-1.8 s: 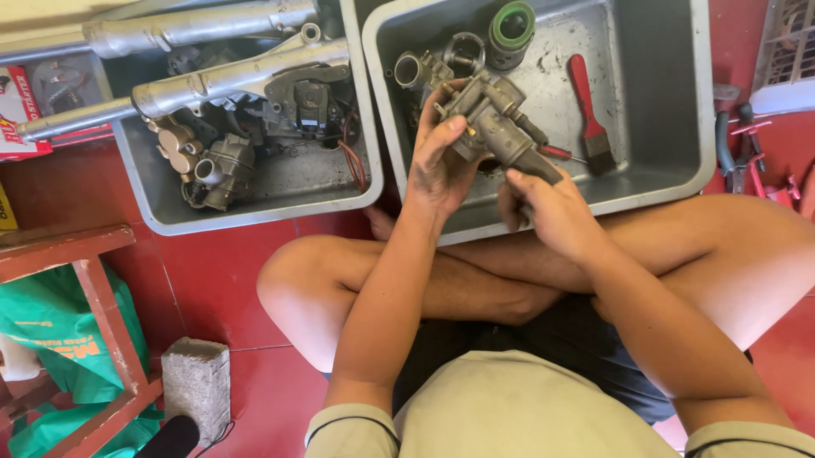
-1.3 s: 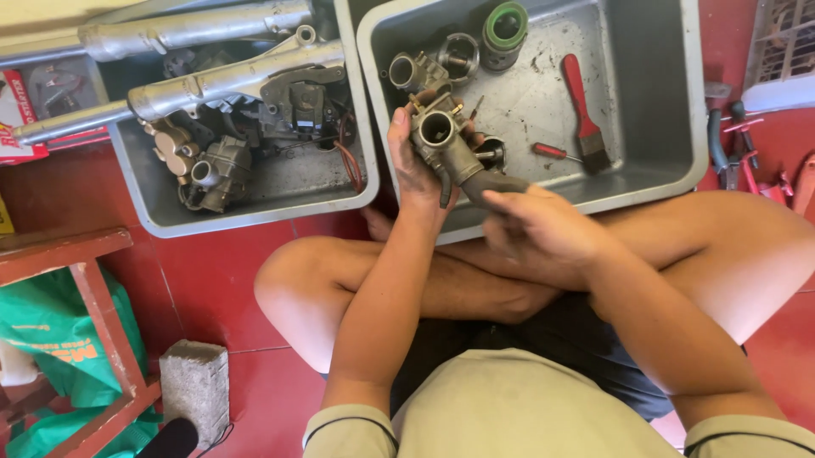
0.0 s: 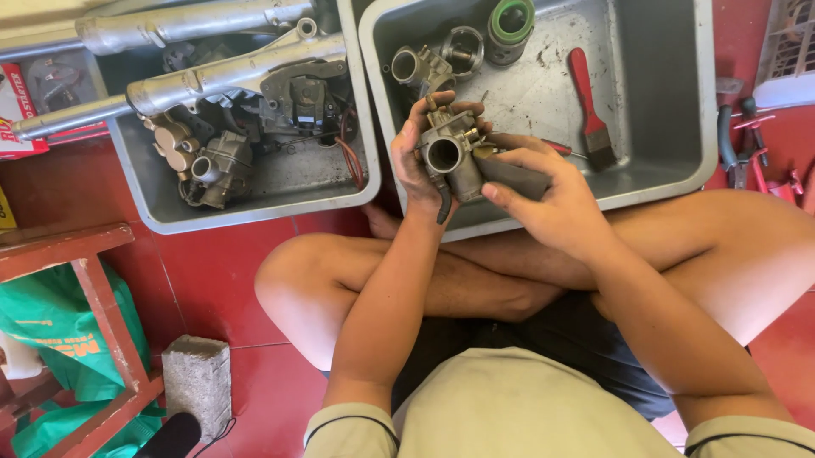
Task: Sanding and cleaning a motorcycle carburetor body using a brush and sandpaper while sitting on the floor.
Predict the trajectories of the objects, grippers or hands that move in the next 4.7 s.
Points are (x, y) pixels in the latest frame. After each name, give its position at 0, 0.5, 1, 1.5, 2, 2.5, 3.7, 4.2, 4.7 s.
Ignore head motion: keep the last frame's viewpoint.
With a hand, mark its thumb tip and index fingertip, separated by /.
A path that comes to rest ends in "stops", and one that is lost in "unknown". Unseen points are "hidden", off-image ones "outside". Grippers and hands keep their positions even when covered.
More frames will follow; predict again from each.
metal carburetor body with black hose: (452, 150) (454, 150) (457, 149) (459, 152) (462, 152) (466, 152) (459, 146) (461, 146) (469, 142)
dark piece of sandpaper: (514, 176) (505, 198) (503, 174) (496, 171) (511, 167) (519, 165) (511, 163) (502, 154) (535, 152)
left hand: (406, 123)/(444, 94) (410, 122)/(445, 96) (418, 121)/(446, 99) (419, 123)/(442, 103) (430, 105)/(466, 101) (440, 105)/(478, 105) (430, 108)/(480, 103) (435, 103)/(479, 104) (426, 95)/(479, 91)
right hand: (484, 190)/(485, 166) (541, 178)/(482, 168) (480, 187)/(486, 167) (485, 179)/(489, 177) (499, 170)/(489, 175) (505, 164)/(493, 170) (502, 169)/(495, 171) (481, 189)/(478, 171) (526, 159)/(540, 162)

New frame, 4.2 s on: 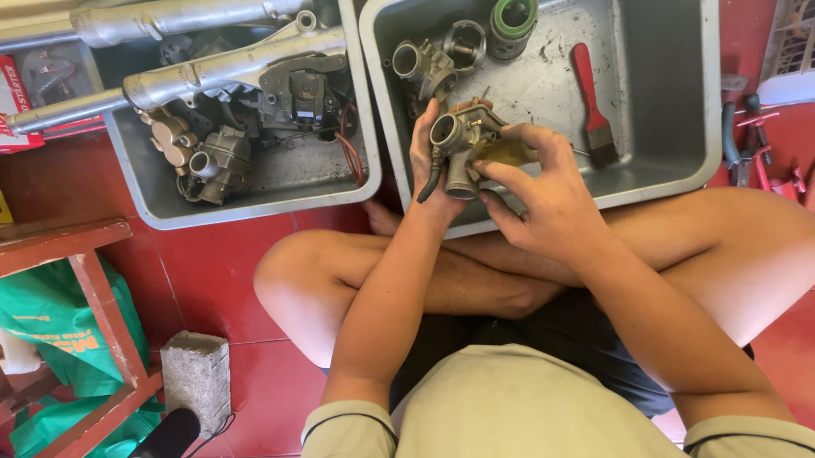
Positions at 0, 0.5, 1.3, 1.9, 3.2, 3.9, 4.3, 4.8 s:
metal carburetor body with black hose: (462, 144) (470, 140) (479, 159) (480, 159) (487, 161) (492, 167) (490, 164) (487, 158)
dark piece of sandpaper: (504, 153) (537, 150) (541, 158) (536, 152) (540, 159) (547, 163) (546, 163) (541, 160)
left hand: (436, 100)/(481, 101) (428, 92)/(481, 88) (457, 102)/(501, 99) (465, 101)/(502, 99) (491, 125)/(514, 125) (503, 124)/(500, 103) (507, 121)/(510, 105) (500, 117)/(503, 107)
right hand: (482, 188)/(480, 169) (528, 157)/(543, 161) (521, 151)/(543, 144) (532, 127)/(518, 127) (520, 143)/(531, 144) (528, 158)/(531, 152) (528, 154)/(531, 150) (522, 152)/(529, 148)

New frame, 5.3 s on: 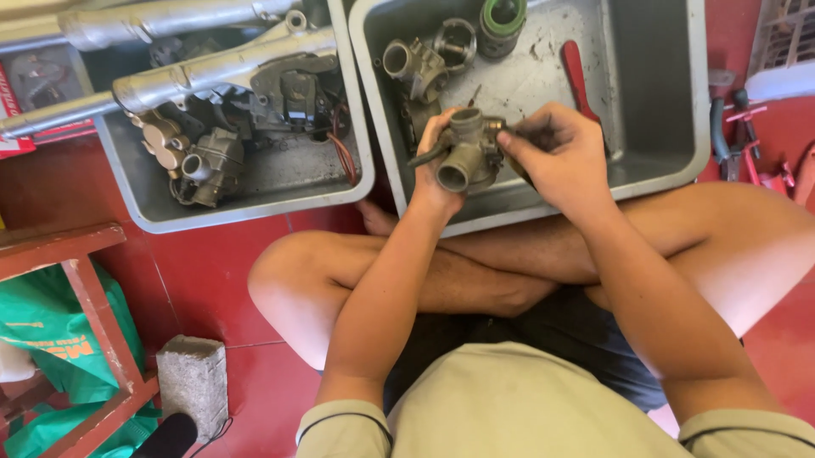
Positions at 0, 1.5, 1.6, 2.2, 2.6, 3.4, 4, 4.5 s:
left hand: (466, 111)/(476, 113) (446, 115)/(463, 127) (445, 114)/(462, 127) (435, 112)/(457, 118) (442, 107)/(455, 125) (448, 113)/(467, 121) (457, 114)/(482, 120) (442, 107)/(456, 128)
right hand: (502, 133)/(518, 132) (510, 115)/(521, 124) (507, 119)/(516, 129) (501, 120)/(514, 129) (505, 115)/(517, 124) (509, 114)/(517, 121) (509, 122)/(523, 124) (507, 139)/(515, 144)

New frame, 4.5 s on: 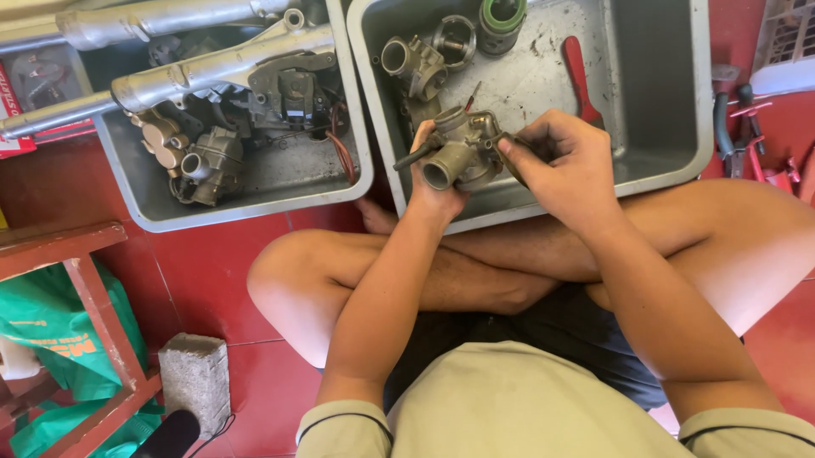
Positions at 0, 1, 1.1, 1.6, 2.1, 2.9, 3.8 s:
dark piece of sandpaper: (522, 153) (514, 159) (515, 158) (517, 189) (514, 156) (516, 141) (508, 164)
right hand: (508, 139)/(516, 143) (503, 155)/(511, 156) (508, 157)/(513, 157) (499, 187)/(508, 183) (497, 147)/(508, 150) (509, 122)/(517, 131) (501, 137)/(512, 146)

